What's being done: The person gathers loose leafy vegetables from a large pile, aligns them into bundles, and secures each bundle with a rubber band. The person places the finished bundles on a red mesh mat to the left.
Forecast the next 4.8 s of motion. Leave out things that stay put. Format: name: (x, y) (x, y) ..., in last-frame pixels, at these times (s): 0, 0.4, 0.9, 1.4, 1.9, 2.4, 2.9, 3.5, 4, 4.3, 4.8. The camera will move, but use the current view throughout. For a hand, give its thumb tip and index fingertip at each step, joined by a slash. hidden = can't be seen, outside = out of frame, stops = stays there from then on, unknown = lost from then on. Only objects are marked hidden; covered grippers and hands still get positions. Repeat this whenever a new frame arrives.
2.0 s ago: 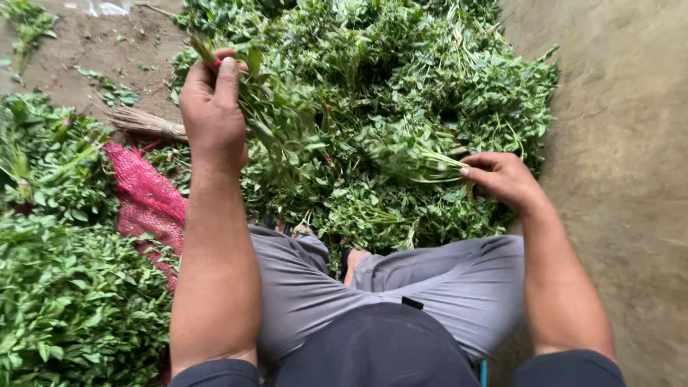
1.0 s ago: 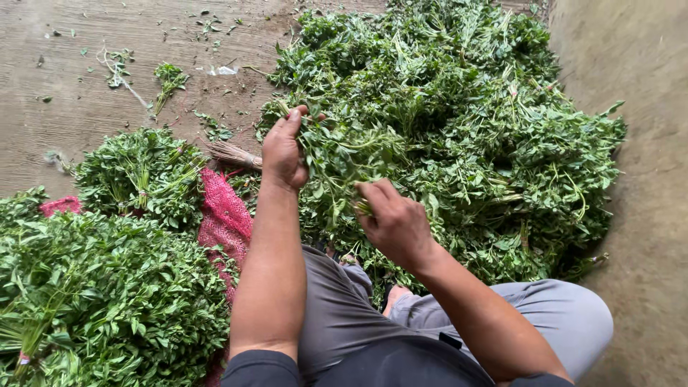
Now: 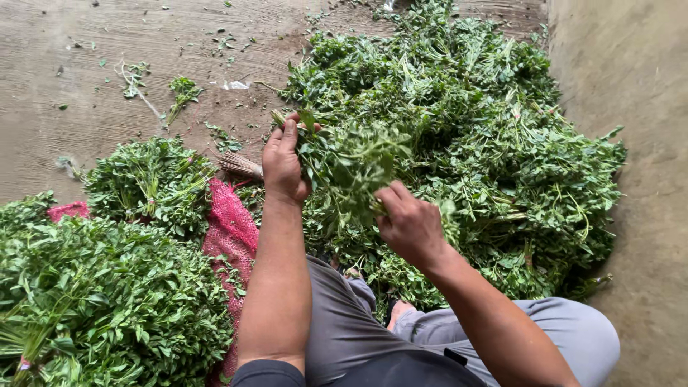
leafy bunch with pink band: (342, 159) (321, 160) (335, 189) (383, 236) (391, 241) (387, 246) (380, 256) (376, 259) (380, 262) (385, 263) (390, 258)
small leafy bunch: (365, 196) (439, 266) (457, 225) (408, 223) hidden hidden hidden hidden hidden hidden hidden
left hand: (289, 120)/(300, 115) (294, 127)/(300, 111) (331, 135)/(323, 138) (400, 190)/(406, 187) (412, 211)/(420, 200) (414, 216)/(422, 205) (420, 239)/(424, 237) (416, 245)/(418, 245) (424, 253)/(422, 250) (428, 242)/(428, 245) (433, 231)/(438, 219)
right hand: (376, 208)/(379, 199) (416, 229)/(417, 208) (472, 207)/(473, 190) (415, 197)/(408, 181) (419, 204)/(416, 196) (429, 209)/(436, 199) (448, 204)/(455, 205) (467, 201)/(478, 197) (471, 194)/(477, 183) (494, 227)/(498, 223) (443, 224)/(446, 217)

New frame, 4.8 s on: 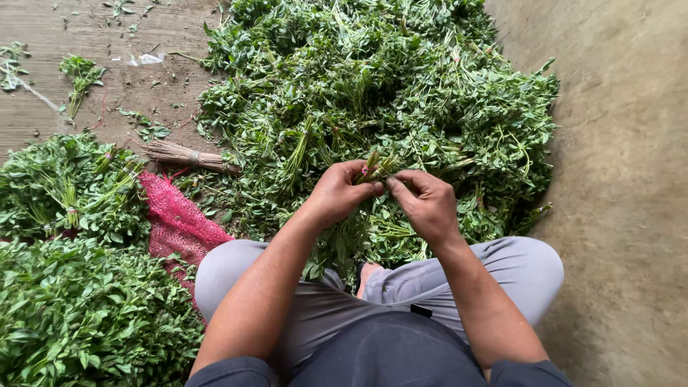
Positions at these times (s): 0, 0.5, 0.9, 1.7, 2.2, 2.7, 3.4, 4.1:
leafy bunch with pink band: (344, 224) (345, 226) (354, 221) (358, 220) (363, 221) (353, 222) (353, 231) (330, 195)
left hand: (383, 189)/(387, 176) (376, 187)/(374, 179) (384, 182)/(388, 176) (380, 175)/(381, 166) (383, 179)/(384, 176) (384, 194)/(383, 180) (393, 214)/(404, 191) (389, 193)/(392, 181)
right hand: (391, 180)/(393, 173) (400, 187)/(397, 186) (446, 147)/(439, 155) (423, 193)/(416, 199) (455, 151)/(436, 138) (456, 166)/(438, 156) (453, 191)/(433, 165) (413, 211)/(404, 200)

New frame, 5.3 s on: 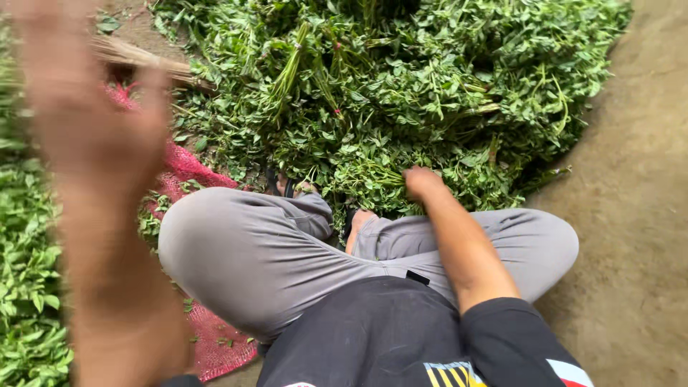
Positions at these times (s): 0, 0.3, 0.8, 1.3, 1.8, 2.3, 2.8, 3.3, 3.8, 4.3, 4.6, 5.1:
leafy bunch with white band: (374, 177) (371, 179) (424, 121) (387, 119) (314, 71) (271, 62) (263, 57) (248, 48) (249, 46) (227, 41) (239, 33) (228, 35)
left hand: (213, 56)/outside (300, 121)/(287, 83) (287, 70)/(282, 49) (341, 104)/(338, 74) (288, 20)/(288, 11) outside outside outside/(171, 1) outside/(173, 1) outside/(153, 11) outside/(158, 3) outside/(145, 15)
right hand: (411, 188)/(405, 177) (412, 185)/(409, 174) (454, 113)/(455, 113) (438, 127)/(453, 139) (439, 33)/(441, 5) (386, 108)/(378, 99) (351, 105)/(358, 105) (348, 131)/(346, 116) (300, 131)/(298, 136) (315, 172)/(319, 151) (278, 114)/(298, 116) (324, 215)/(321, 196)

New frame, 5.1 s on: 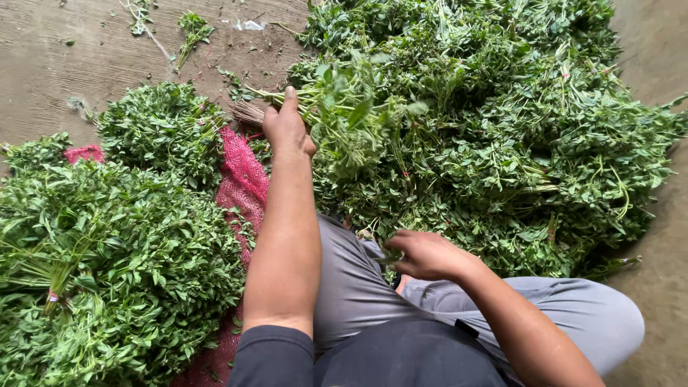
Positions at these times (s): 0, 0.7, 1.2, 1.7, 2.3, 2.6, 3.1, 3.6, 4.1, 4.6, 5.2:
leafy bunch with white band: (339, 114) (339, 118) (341, 112) (344, 112) (352, 110) (335, 122) (317, 111) (360, 110) (366, 127) (384, 136) (403, 182)
slim leafy bunch: hidden hidden hidden hidden hidden hidden (503, 190) (497, 194) (589, 236) (601, 222) (478, 205)
left hand: (286, 85)/(289, 97) (290, 85)/(292, 95) (305, 83)/(303, 95) (309, 81)/(306, 90) (324, 80)/(314, 85) (299, 85)/(285, 84) (278, 85)/(284, 77) (339, 77)/(333, 67) (357, 91)/(350, 86) (380, 94)/(379, 85) (423, 141)/(439, 131)
right hand: (387, 258)/(386, 242) (377, 242)/(380, 235) (367, 167)/(381, 168) (379, 158)/(381, 175) (355, 180)/(371, 169) (354, 207)/(357, 206) (513, 210)/(513, 207) (518, 200)/(526, 204) (639, 237)/(656, 239) (650, 198)/(661, 198) (488, 167)/(481, 156)

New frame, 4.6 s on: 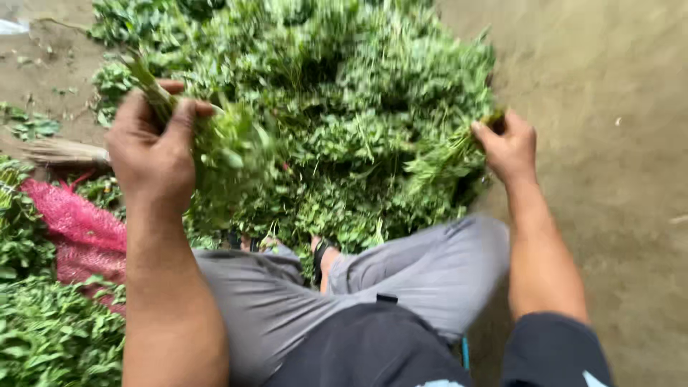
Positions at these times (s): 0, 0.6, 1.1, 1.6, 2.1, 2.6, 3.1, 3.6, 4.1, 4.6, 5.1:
leafy bunch with white band: (213, 145) (265, 184) (288, 187) (293, 192) (290, 206) (281, 212) (287, 217) (283, 213) (286, 197) (295, 193) (290, 202)
slim leafy bunch: (451, 156) (348, 180) (308, 176) hidden hidden hidden hidden hidden hidden hidden hidden
left hand: (184, 97)/(179, 86) (268, 134)/(283, 116) (295, 147)/(298, 124) (303, 146)/(303, 134) (313, 164)/(315, 147) (311, 171)/(310, 162) (316, 173)/(319, 166) (315, 168)/(315, 161) (304, 148)/(305, 140) (303, 151)/(310, 134) (297, 150)/(306, 135)
right hand: (477, 125)/(484, 123) (342, 143)/(333, 132) (310, 150)/(301, 137) (320, 154)/(315, 139) (323, 156)/(329, 146) (344, 162)/(347, 160) (395, 112)/(380, 99) (350, 148)/(334, 146) (358, 186)/(347, 184) (324, 147)/(320, 141) (307, 154)/(302, 136)

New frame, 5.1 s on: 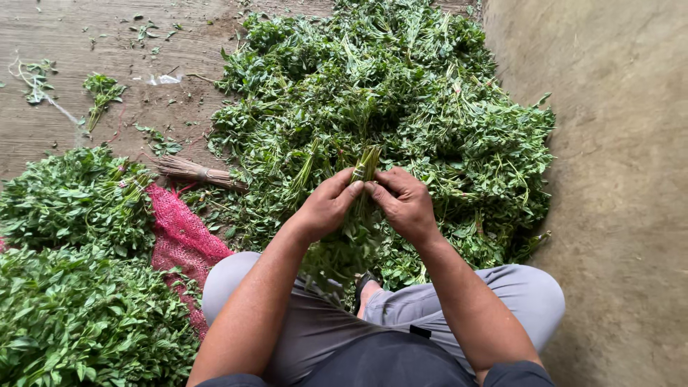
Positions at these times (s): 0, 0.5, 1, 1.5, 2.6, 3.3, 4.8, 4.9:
leafy bunch with white band: (348, 228) (346, 227) (341, 225) (310, 215) (289, 236) (286, 181) (56, 362) (64, 363)
left hand: (360, 185)/(369, 175) (360, 190)/(363, 180) (354, 184)/(358, 172) (351, 198)/(354, 188) (345, 237)/(355, 217) (263, 161)/(269, 161) outside outside
right hand: (368, 188)/(366, 174) (449, 179)/(430, 177) (390, 234)/(389, 233) (363, 240)/(368, 233) (368, 224)/(364, 224) (396, 234)/(394, 224) unknown

